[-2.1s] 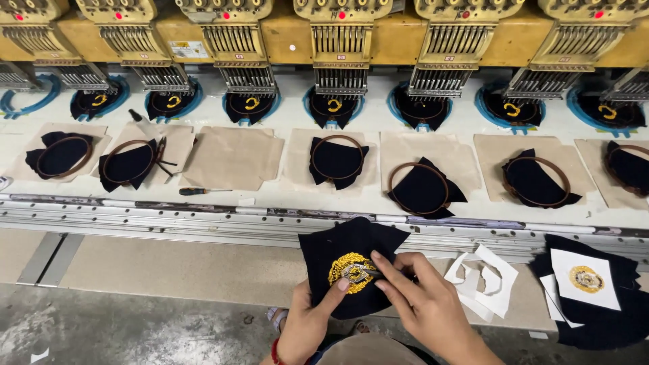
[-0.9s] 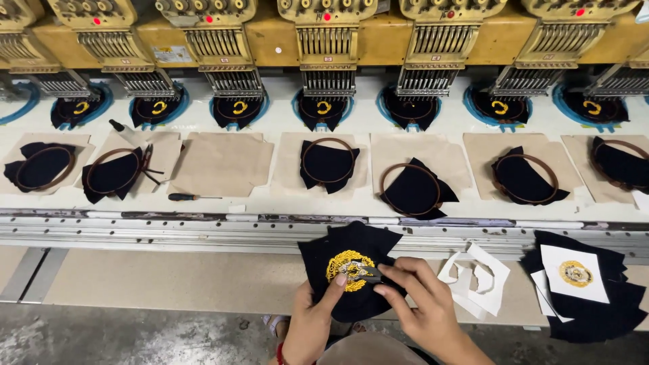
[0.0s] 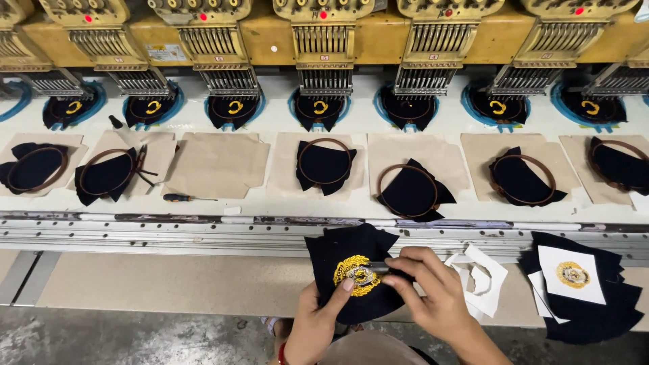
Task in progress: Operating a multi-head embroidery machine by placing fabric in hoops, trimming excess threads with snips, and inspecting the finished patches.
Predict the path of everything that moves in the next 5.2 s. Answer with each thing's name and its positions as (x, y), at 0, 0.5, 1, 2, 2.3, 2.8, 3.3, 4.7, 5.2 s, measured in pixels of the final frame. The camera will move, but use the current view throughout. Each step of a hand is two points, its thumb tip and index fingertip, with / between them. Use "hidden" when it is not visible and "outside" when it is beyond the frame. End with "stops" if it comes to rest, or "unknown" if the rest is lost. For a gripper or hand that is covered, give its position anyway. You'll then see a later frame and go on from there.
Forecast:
navy fabric piece with gold emblem: (356, 277) (362, 278) (366, 284) (358, 286) (356, 288) (354, 288) (345, 279) (354, 275) (365, 289)
thread snips: (380, 268) (385, 268) (390, 272) (398, 279) (395, 282) (393, 284) (387, 278) (383, 272) (378, 280)
left hand: (350, 280)/(358, 277) (355, 279)/(363, 275) (358, 282)/(364, 285) (348, 283)/(355, 271) (347, 284)/(353, 272) (343, 282)/(348, 271) (332, 292)/(325, 269) (328, 275)/(353, 263) (334, 277)/(340, 293)
right hand: (387, 279)/(388, 262) (390, 278)/(391, 260) (394, 281)/(394, 263) (399, 285)/(398, 272) (396, 287)/(394, 275) (394, 290)/(392, 276) (386, 287)/(388, 268) (387, 283)/(389, 265) (381, 292)/(383, 272)

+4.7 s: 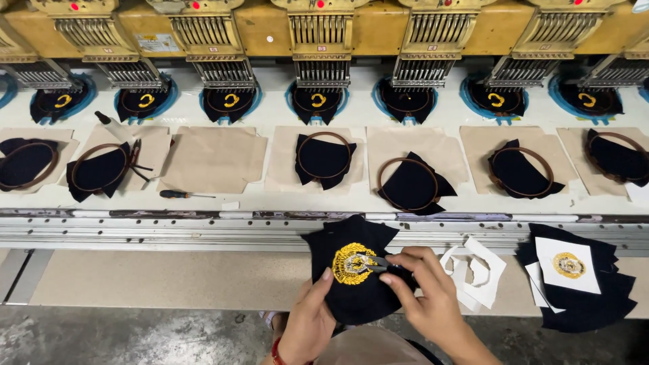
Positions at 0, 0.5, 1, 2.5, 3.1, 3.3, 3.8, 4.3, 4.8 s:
navy fabric piece with gold emblem: (354, 269) (365, 282) (370, 295) (358, 269) (361, 260) (361, 259) (362, 263) (362, 278) (364, 288)
thread snips: (383, 265) (379, 273) (379, 275) (365, 322) (396, 290) (372, 314) (395, 276) (380, 273) (382, 276)
left hand: (328, 269)/(352, 257) (335, 271)/(340, 286) (342, 278)/(345, 296) (326, 256)/(326, 277) (329, 251)/(340, 258) (328, 250)/(340, 255) (335, 254)/(344, 256) (346, 274)/(351, 272) (348, 278)/(353, 279)
right hand: (387, 276)/(390, 258) (382, 285)/(384, 265) (377, 286)/(380, 265) (369, 338)/(349, 316) (374, 288)/(371, 255) (360, 311)/(345, 293) (371, 296)/(376, 251) (380, 282)/(371, 255) (380, 284)/(373, 264)

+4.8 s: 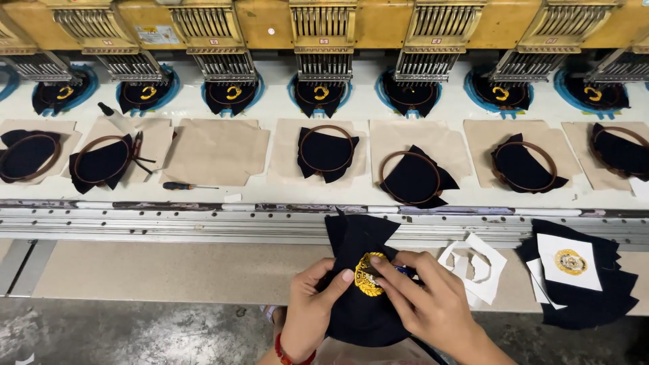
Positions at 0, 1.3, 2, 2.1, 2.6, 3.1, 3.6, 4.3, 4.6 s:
navy fabric piece with gold emblem: (367, 281) (376, 258) (386, 209) (384, 203) (365, 209) (327, 229) (319, 254) hidden hidden
thread snips: (385, 269) (385, 243) (401, 193) (395, 185) (381, 185) (340, 215) (332, 242) (368, 300) (379, 309)
left hand: (351, 271)/(356, 272) (360, 244)/(360, 255) (374, 196)/(374, 208) (373, 189)/(372, 202) (356, 195)/(358, 203) (319, 213)/(321, 222) (315, 229)/(323, 236) unknown
right hand: (384, 277)/(377, 257) (390, 248)/(383, 235) (402, 198)/(398, 182) (397, 189)/(391, 178) (378, 190)/(376, 174) (336, 220)/(335, 205) (329, 245)/(332, 226) (370, 301)/(374, 287) (382, 314)/(384, 297)

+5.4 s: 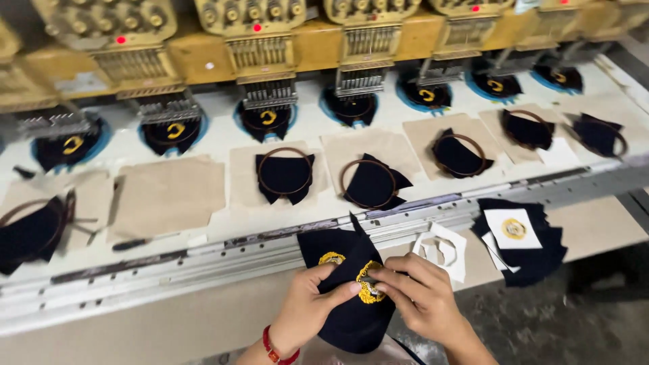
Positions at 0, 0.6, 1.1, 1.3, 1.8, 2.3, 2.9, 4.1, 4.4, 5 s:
navy fabric piece with gold emblem: (365, 289) (371, 293) (368, 291) (367, 292) (351, 285) (354, 284) (364, 288) (373, 300) (373, 300) (374, 306)
thread snips: (379, 281) (384, 284) (384, 286) (382, 285) (363, 296) (367, 279) (381, 273) (375, 263) (388, 266) (389, 275)
left hand: (359, 285)/(342, 294) (364, 294)/(357, 301) (361, 290)/(357, 294) (360, 291)/(358, 288) (332, 281)/(338, 291) (335, 278)/(343, 279) (345, 276)/(351, 267) (350, 281)/(344, 303) (351, 281)/(340, 305) (353, 285)/(339, 311)
right hand: (380, 283)/(372, 271) (391, 288)/(380, 275) (390, 285)/(379, 278) (387, 283)/(377, 275) (368, 296)/(359, 288) (369, 282)/(358, 273) (380, 274)/(370, 271) (381, 269)/(365, 260) (394, 265)/(372, 273) (401, 272)/(373, 280)

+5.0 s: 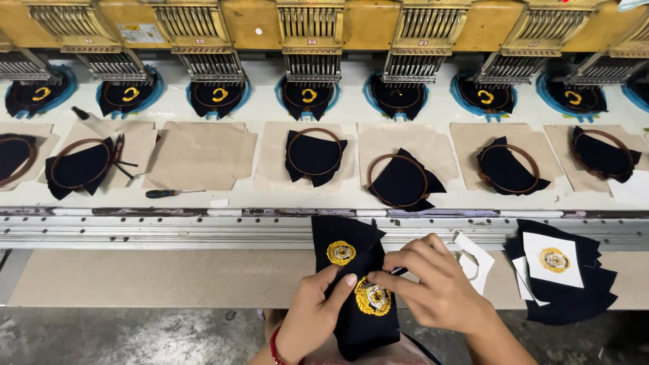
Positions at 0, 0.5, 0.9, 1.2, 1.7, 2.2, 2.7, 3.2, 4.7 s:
navy fabric piece with gold emblem: (370, 302) (372, 312) (370, 312) (360, 279) (359, 277) (365, 277) (368, 277) (360, 270) (354, 280)
thread snips: (389, 274) (387, 278) (386, 281) (392, 261) (391, 263) (401, 260) (412, 252) (420, 256) (386, 271)
left hand: (353, 276)/(334, 298) (356, 284)/(347, 301) (354, 282)/(335, 302) (338, 269)/(343, 269) (344, 268)/(355, 267) (349, 270)/(355, 275) (350, 271)/(350, 286) (333, 253)/(351, 254) (333, 263)/(349, 259)
right hand: (402, 274)/(371, 275) (393, 281)/(367, 281) (391, 283)/(367, 282) (391, 270)/(379, 253) (394, 271)/(393, 251) (403, 269)/(400, 252) (410, 261)/(409, 244) (422, 265)/(423, 244) (386, 273)/(384, 262)

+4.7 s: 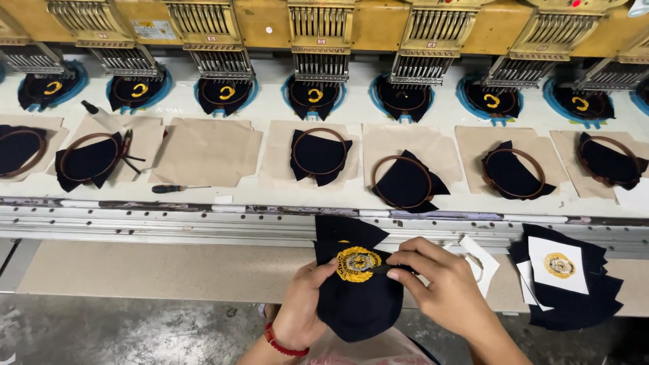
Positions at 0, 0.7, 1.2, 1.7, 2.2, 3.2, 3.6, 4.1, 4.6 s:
navy fabric piece with gold emblem: (359, 278) (358, 280) (371, 294) (371, 295) (367, 292) (372, 292) (375, 293) (374, 293) (363, 284)
thread snips: (390, 269) (393, 268) (386, 259) (385, 262) (394, 257) (390, 254) (379, 265) stops
left hand: (338, 260)/(354, 257) (338, 261)/(352, 260) (351, 270)/(360, 270) (350, 271)/(356, 271) (348, 269)/(356, 270) (349, 273)/(364, 274) (351, 267)/(367, 271) (352, 267)/(367, 273) (343, 259)/(363, 264)
right hand: (391, 271)/(389, 260) (389, 272)/(388, 261) (381, 265)/(376, 257) (380, 266)/(377, 261) (388, 260)/(385, 256) (384, 261)/(377, 254) (374, 272)/(367, 263) (368, 271)/(366, 266) (377, 270)/(371, 262)

